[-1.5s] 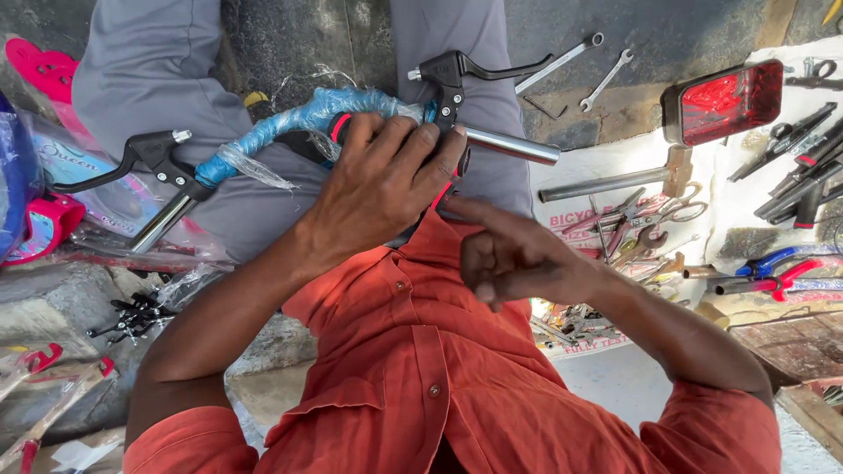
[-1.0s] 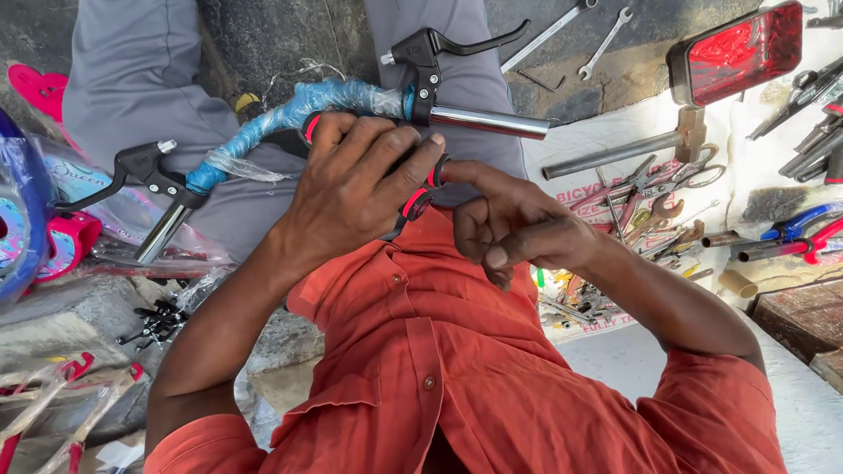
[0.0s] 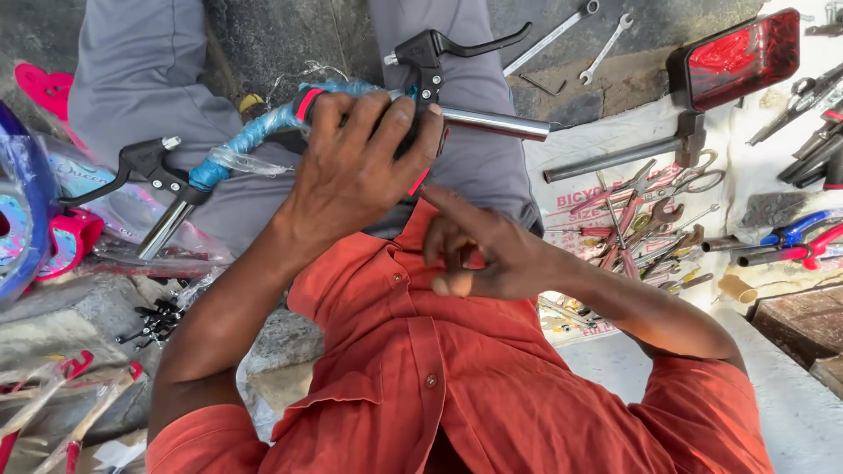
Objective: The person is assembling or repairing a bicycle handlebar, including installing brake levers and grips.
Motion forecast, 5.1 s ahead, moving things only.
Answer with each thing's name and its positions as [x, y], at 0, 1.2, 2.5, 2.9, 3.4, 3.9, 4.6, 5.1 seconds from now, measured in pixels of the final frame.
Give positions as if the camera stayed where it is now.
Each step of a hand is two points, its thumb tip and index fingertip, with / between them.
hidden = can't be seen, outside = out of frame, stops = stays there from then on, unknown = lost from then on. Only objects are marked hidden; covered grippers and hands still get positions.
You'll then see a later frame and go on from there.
handlebar in blue wrap with brake levers: [310, 99] [310, 99] [289, 93] [269, 102] [274, 104] [290, 98] [277, 60] [296, 103]
black grip with red rings: [371, 121] [503, 149] [584, 153] [593, 141] [573, 132] [553, 153] [543, 131] [557, 84]
black grip with red rings: [406, 175] [462, 170] [360, 132] [357, 123] [365, 122] [392, 140] [398, 98] [410, 114]
left hand: [414, 146]/[431, 111] [510, 178]/[505, 121] [366, 131]/[372, 95] [389, 139]/[370, 94] [400, 143]/[378, 94] [415, 150]/[397, 106] [421, 111]/[398, 66] [414, 121]/[398, 74]
right hand: [462, 235]/[429, 180] [505, 206]/[573, 125] [573, 169]/[580, 99] [571, 158]/[587, 97] [573, 126]/[539, 99] [516, 188]/[510, 176] [506, 163]/[518, 145] outside

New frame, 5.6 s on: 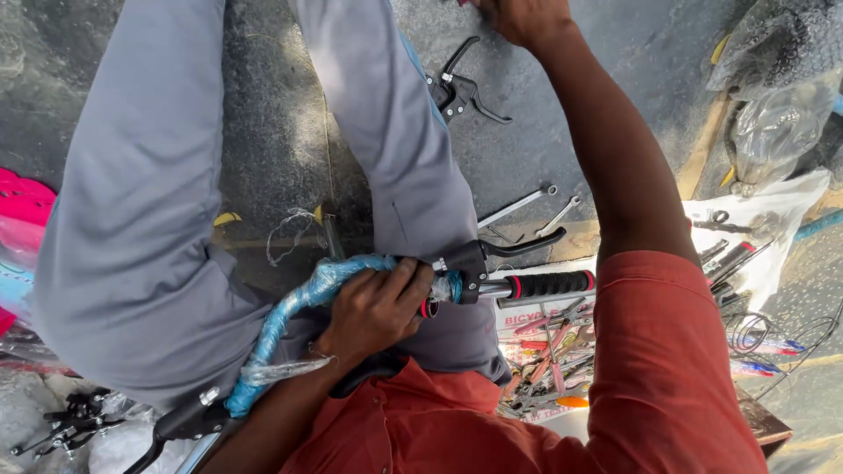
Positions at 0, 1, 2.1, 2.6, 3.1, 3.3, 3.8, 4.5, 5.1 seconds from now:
handlebar in blue wrap with brake levers: [327, 276] [364, 292] [321, 243] outside [176, 438] [122, 390] [108, 297] [125, 334] [148, 280]
black grip with red rings: [551, 283] [581, 266] [523, 231] outside [322, 444] [229, 396] hidden hidden hidden
black grip with red rings: [428, 307] [430, 279] [566, 207] [600, 255] [628, 458] [619, 459] outside outside [547, 409]
maroon rag: hidden hidden [536, 132] [630, 84] stops
left hand: [409, 299]/[426, 264] [465, 279]/[444, 258] [175, 435]/[120, 416] outside unknown

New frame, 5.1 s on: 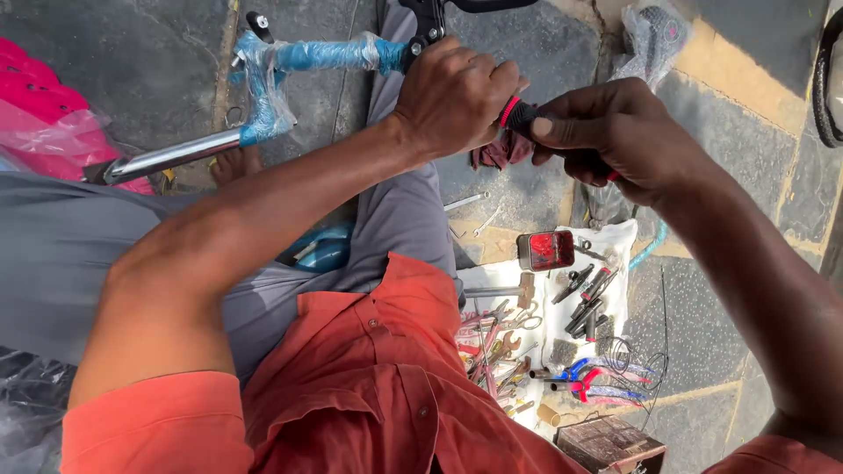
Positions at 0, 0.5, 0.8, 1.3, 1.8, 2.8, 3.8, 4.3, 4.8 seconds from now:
handlebar in blue wrap with brake levers: [261, 63] [293, 48] [292, 70] [299, 94] [301, 84] outside [416, 125] [424, 106] [425, 103]
black grip with red rings: hidden hidden hidden hidden hidden [561, 61] [548, 283] [555, 224] [542, 233]
black grip with red rings: [556, 140] [561, 156] [536, 157] [506, 180] [481, 176] outside hidden hidden hidden
left hand: [513, 93]/[494, 91] [421, 108]/[401, 65] [411, 111]/[393, 77] [422, 134]/[403, 101] [415, 143]/[403, 105] outside [469, 145]/[434, 132] [471, 113]/[435, 123] [470, 110]/[433, 115]
right hand: [540, 135]/[535, 141] [540, 174]/[560, 139] [526, 163]/[542, 140] [498, 181]/[504, 183] [454, 193]/[480, 151] [521, 83]/[584, 52] [521, 282]/[525, 271] [546, 219]/[553, 213] [526, 230]/[542, 218]

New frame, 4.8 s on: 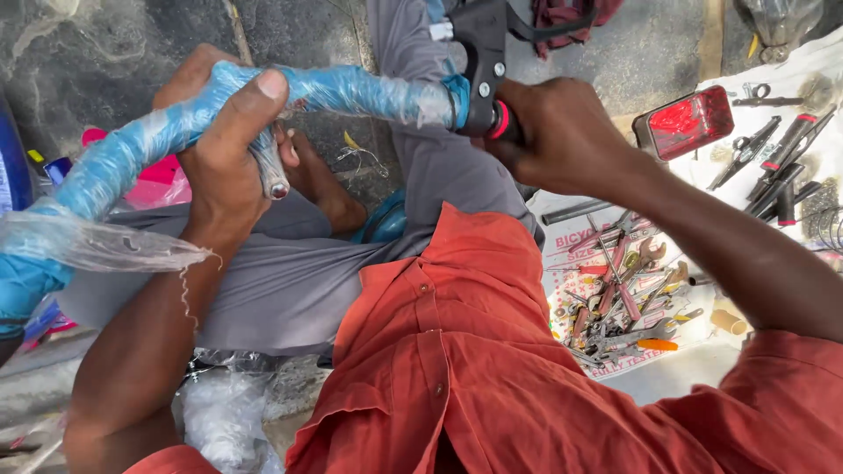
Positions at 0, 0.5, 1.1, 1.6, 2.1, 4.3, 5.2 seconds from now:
handlebar in blue wrap with brake levers: [237, 92] [161, 98] [228, 13] [251, 41] [243, 56] [235, 53] [260, 46]
black grip with red rings: [520, 125] [495, 73] outside outside [418, 17] outside [442, 3]
black grip with red rings: hidden hidden [62, 148] [122, 159] [134, 201] hidden [118, 149]
left hand: [260, 80]/[249, 103] [162, 63]/[176, 89] outside outside outside [144, 135]/[136, 132] [152, 169]/[97, 171]
right hand: [497, 132]/[511, 106] [500, 73]/[487, 23] outside [414, 10]/outside [425, 22]/[428, 12] [410, 4]/outside [429, 22]/[447, 2]

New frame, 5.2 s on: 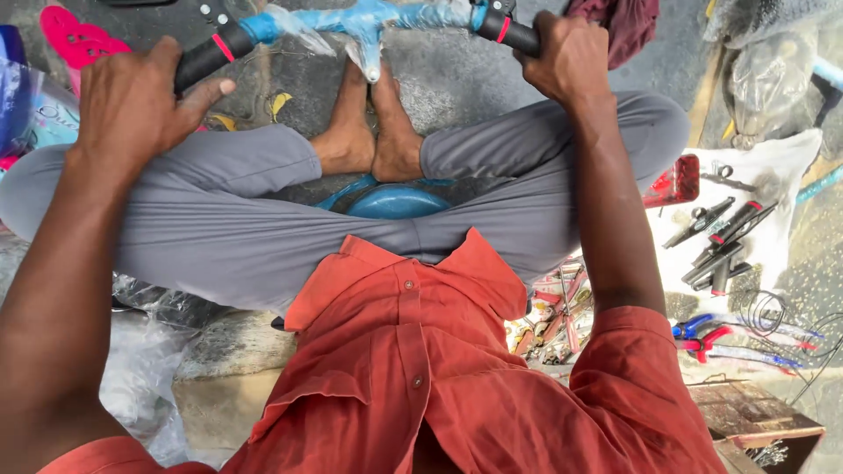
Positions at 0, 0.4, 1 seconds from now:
handlebar in blue wrap with brake levers: [369, 18] [341, 17] [332, 26]
black grip with red rings: [537, 42] [506, 13] outside
black grip with red rings: [195, 63] [192, 92] [194, 135]
maroon rag: [622, 24] [622, 24] [637, 35]
left hand: [221, 94]/[165, 77] [216, 113]/[179, 125] [214, 149]/[183, 157]

